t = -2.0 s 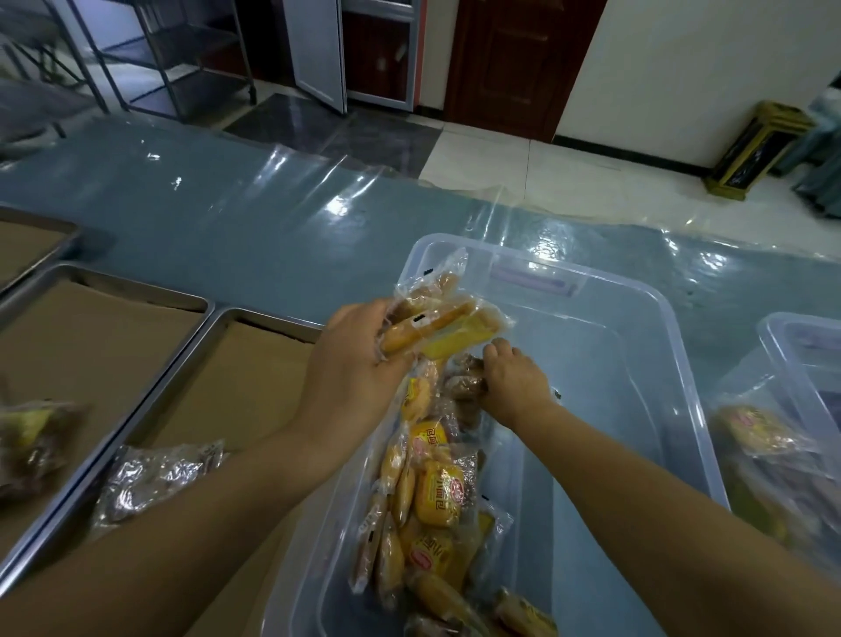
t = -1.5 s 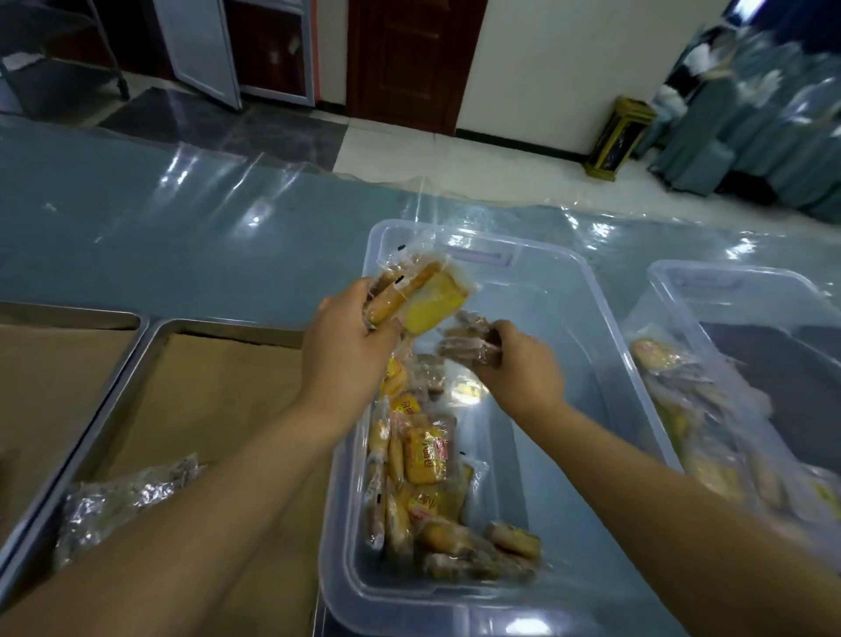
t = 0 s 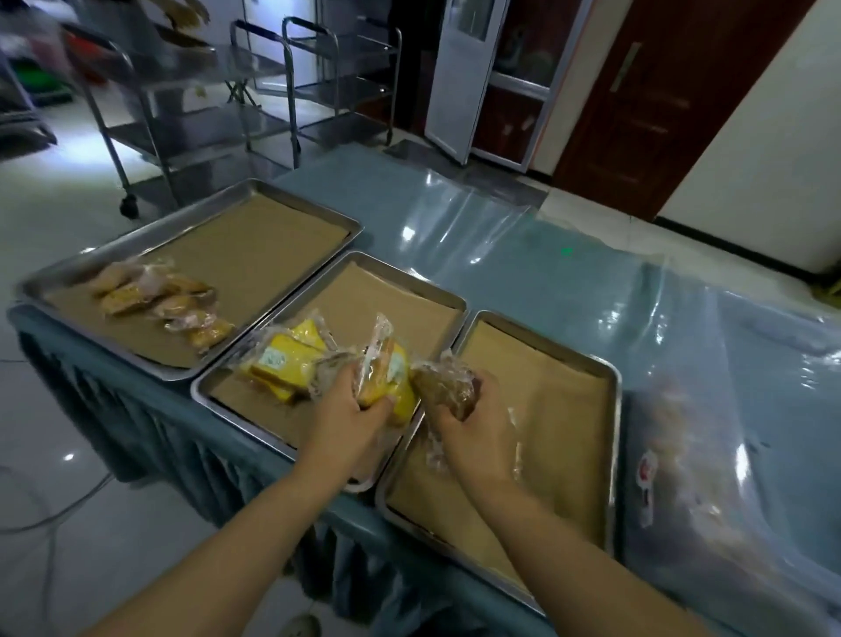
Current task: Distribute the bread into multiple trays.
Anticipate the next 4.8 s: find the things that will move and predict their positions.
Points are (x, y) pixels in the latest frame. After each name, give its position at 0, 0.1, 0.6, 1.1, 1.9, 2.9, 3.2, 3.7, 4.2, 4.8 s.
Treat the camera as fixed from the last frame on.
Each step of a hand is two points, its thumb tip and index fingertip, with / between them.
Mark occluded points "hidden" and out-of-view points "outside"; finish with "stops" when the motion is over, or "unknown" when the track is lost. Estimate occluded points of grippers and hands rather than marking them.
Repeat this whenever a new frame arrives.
bunch of yellow wrapped bread slices: (382, 372) (343, 359) (315, 343) (310, 340) stops
bunch of brown wrapped bread slices: (444, 386) (416, 374) (378, 377) (386, 366) (395, 367) stops
bunch of small yellow wrapped buns: (706, 476) (706, 476) (706, 476) (706, 476) (706, 476) (706, 476) (698, 473) (721, 456) outside (807, 330)
left hand: (392, 395)/(382, 365) (346, 371)/(321, 339) (306, 351)/(285, 306) (293, 348)/(287, 319) (568, 348)/(582, 345) (783, 405)/(816, 404) (784, 401)/(812, 400) (790, 401)/(813, 400) outside/(777, 329) (812, 346)/(804, 317)
right hand: (435, 405)/(460, 369) (399, 387)/(421, 355) (335, 363)/(380, 336) (311, 376)/(368, 337) (622, 354)/(611, 348) (716, 484)/(707, 451) (693, 473)/(699, 455) (712, 450)/(724, 440) outside/(840, 382) (791, 380)/(778, 390)

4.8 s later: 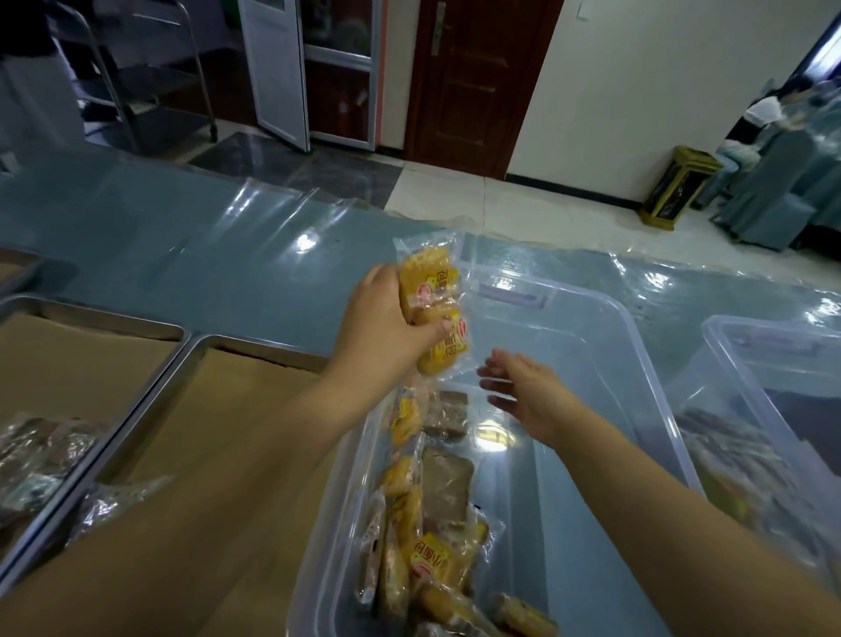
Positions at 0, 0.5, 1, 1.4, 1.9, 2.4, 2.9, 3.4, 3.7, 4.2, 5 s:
bunch of small yellow wrapped buns: (434, 305) (443, 311) (442, 315) (435, 315) (394, 291) outside outside outside outside outside outside
brown wrapped bread slices with label: (445, 483) (445, 483) (468, 473) (448, 472) (501, 402) (204, 323) (127, 553) (98, 632) outside (117, 616) (117, 616)
left hand: (451, 321)/(429, 288) (451, 327)/(430, 280) (451, 330)/(429, 284) (446, 327)/(424, 280) (426, 309)/(393, 265) (85, 355)/(49, 290) (6, 541)/(2, 499) outside outside outside outside
right hand: (488, 352)/(481, 365) (441, 405)/(448, 411) (470, 455)/(476, 456) (446, 470)/(441, 459) (507, 400)/(510, 382) (189, 343)/(235, 248) (88, 568)/(179, 477) (87, 625)/(123, 532) (33, 632)/(62, 569) outside outside

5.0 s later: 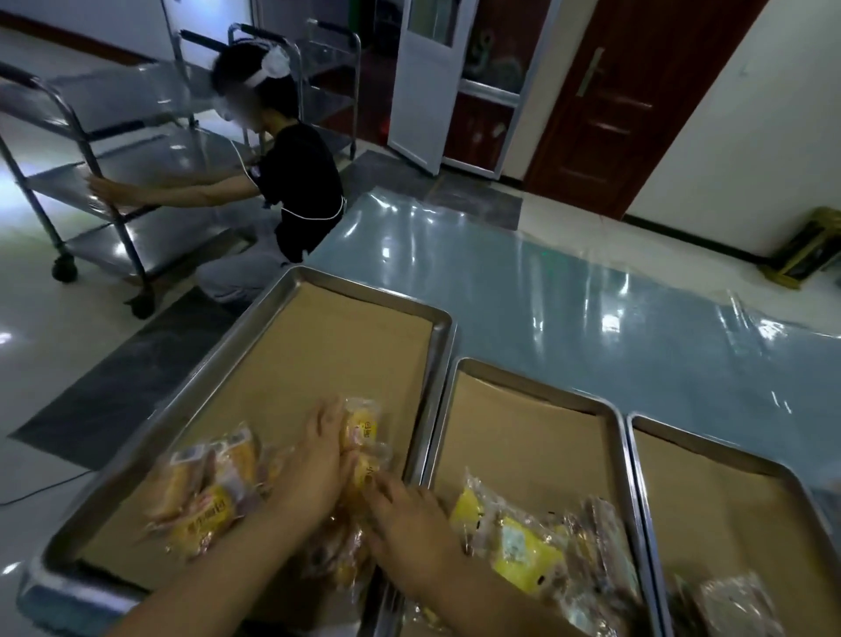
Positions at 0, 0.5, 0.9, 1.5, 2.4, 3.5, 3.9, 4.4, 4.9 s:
left hand: (356, 449)/(333, 388) (379, 453)/(389, 422) (584, 464)/(598, 441) outside outside outside outside outside outside
right hand: (363, 528)/(361, 482) (405, 498)/(394, 473) (607, 507)/(589, 480) outside outside outside outside outside outside

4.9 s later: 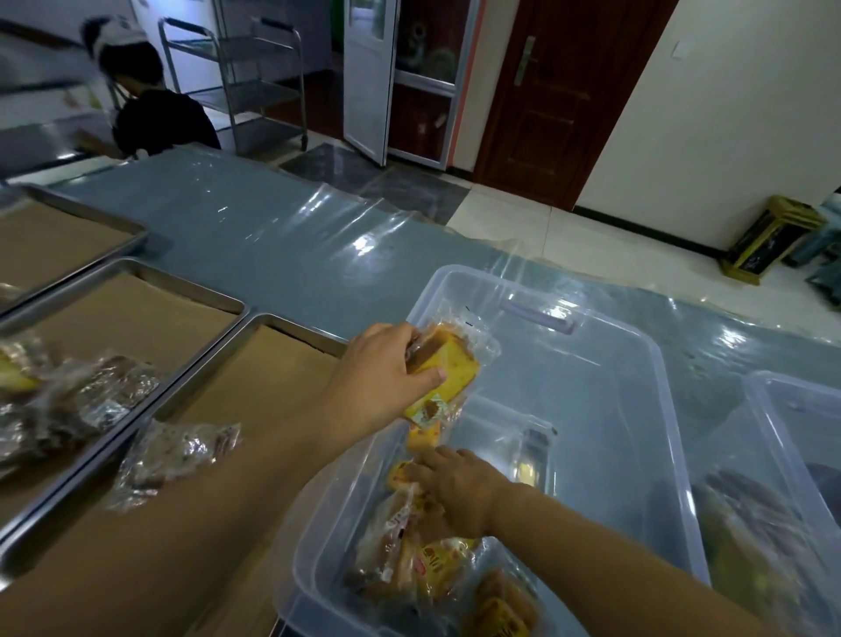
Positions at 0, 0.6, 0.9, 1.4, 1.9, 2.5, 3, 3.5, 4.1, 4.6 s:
yellow wrapped cake slices: (444, 368) (442, 370) (440, 365) (433, 342) (423, 337) (313, 387) outside outside outside outside
handful of golden wrapped buns: (410, 475) (444, 490) (452, 473) (428, 428) (429, 449) (464, 403) (62, 445) outside outside outside
left hand: (445, 369)/(423, 344) (444, 376)/(426, 354) (439, 369)/(422, 346) (431, 350)/(410, 320) (428, 348)/(409, 326) (349, 400)/(329, 356) outside outside outside outside
right hand: (419, 530)/(402, 459) (467, 523)/(440, 458) (468, 487)/(465, 464) (421, 444)/(432, 404) (450, 456)/(444, 432) (433, 414)/(457, 410) (43, 467)/(113, 440) outside outside outside

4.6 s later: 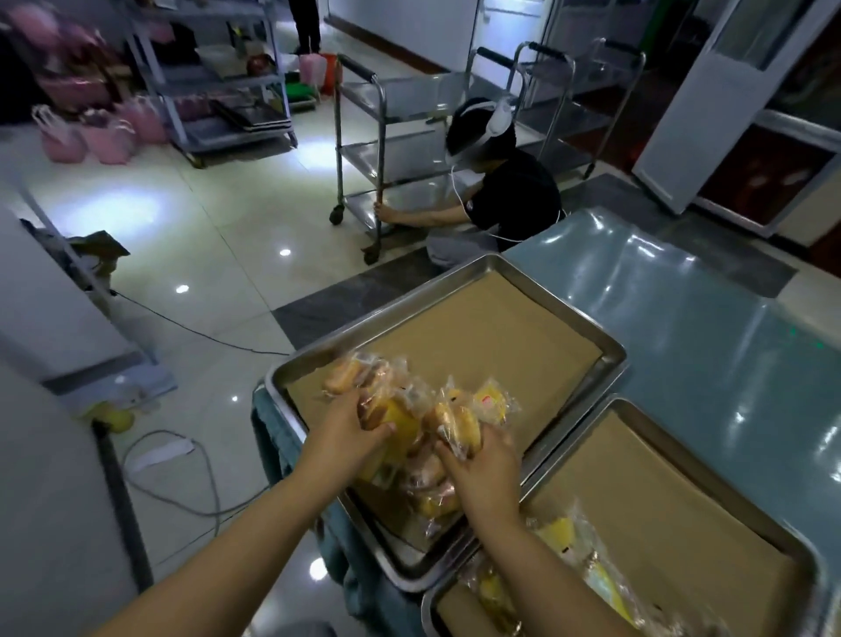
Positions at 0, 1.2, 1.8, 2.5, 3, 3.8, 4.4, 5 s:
yellow wrapped cake slices: (390, 427) (394, 368) (417, 455) hidden hidden hidden hidden hidden
handful of golden wrapped buns: (455, 427) (427, 375) (468, 459) hidden hidden hidden hidden hidden
left hand: (397, 423)/(384, 391) (421, 381)/(442, 368) outside unknown
right hand: (435, 441)/(459, 427) (412, 413)/(454, 383) outside unknown

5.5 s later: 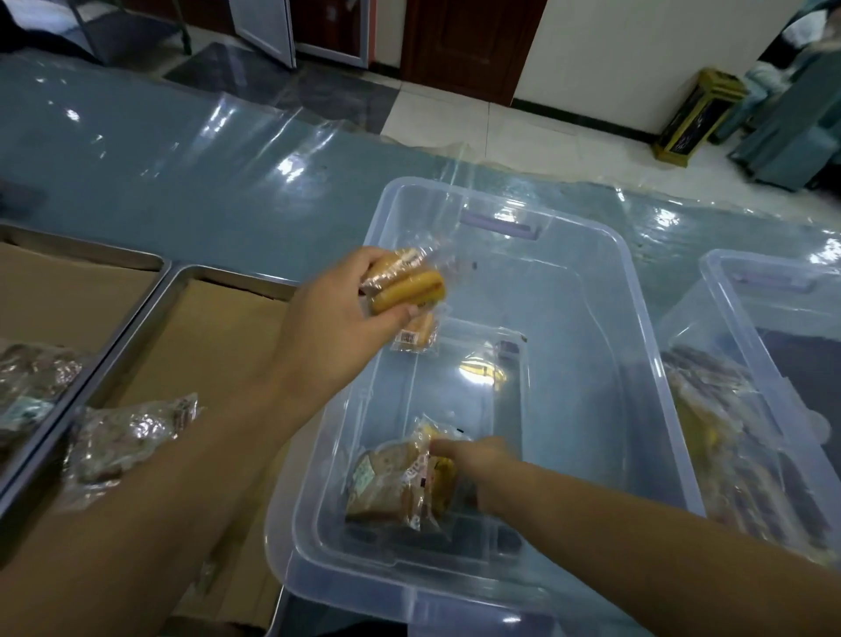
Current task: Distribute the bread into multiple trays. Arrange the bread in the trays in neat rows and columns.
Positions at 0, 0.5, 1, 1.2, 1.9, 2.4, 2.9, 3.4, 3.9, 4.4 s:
pair of wrapped buns: (405, 281) (393, 276) (380, 266) (384, 266) (275, 232) (70, 323) (170, 437) (164, 435) (158, 432) (158, 432)
yellow-labelled bun packets: (439, 475) (405, 435) (419, 330) (417, 330) (407, 228) (170, 316) (210, 439) (210, 454) (208, 480) hidden
left hand: (426, 308)/(406, 263) (418, 295)/(389, 251) (408, 283)/(380, 250) (413, 284)/(387, 255) (297, 257)/(252, 222) (4, 336)/(26, 288) (152, 454)/(127, 390) (140, 379)/(130, 353) (297, 329)/(306, 319) (362, 358)/(371, 348)
right hand: (418, 447)/(458, 451) (398, 445)/(402, 425) (409, 326)/(424, 319) (411, 326)/(423, 320) (397, 236)/(427, 197) (81, 344)/(124, 320) (137, 464)/(212, 396) (62, 414)/(135, 329) (329, 340)/(328, 315) (402, 537)/(373, 449)

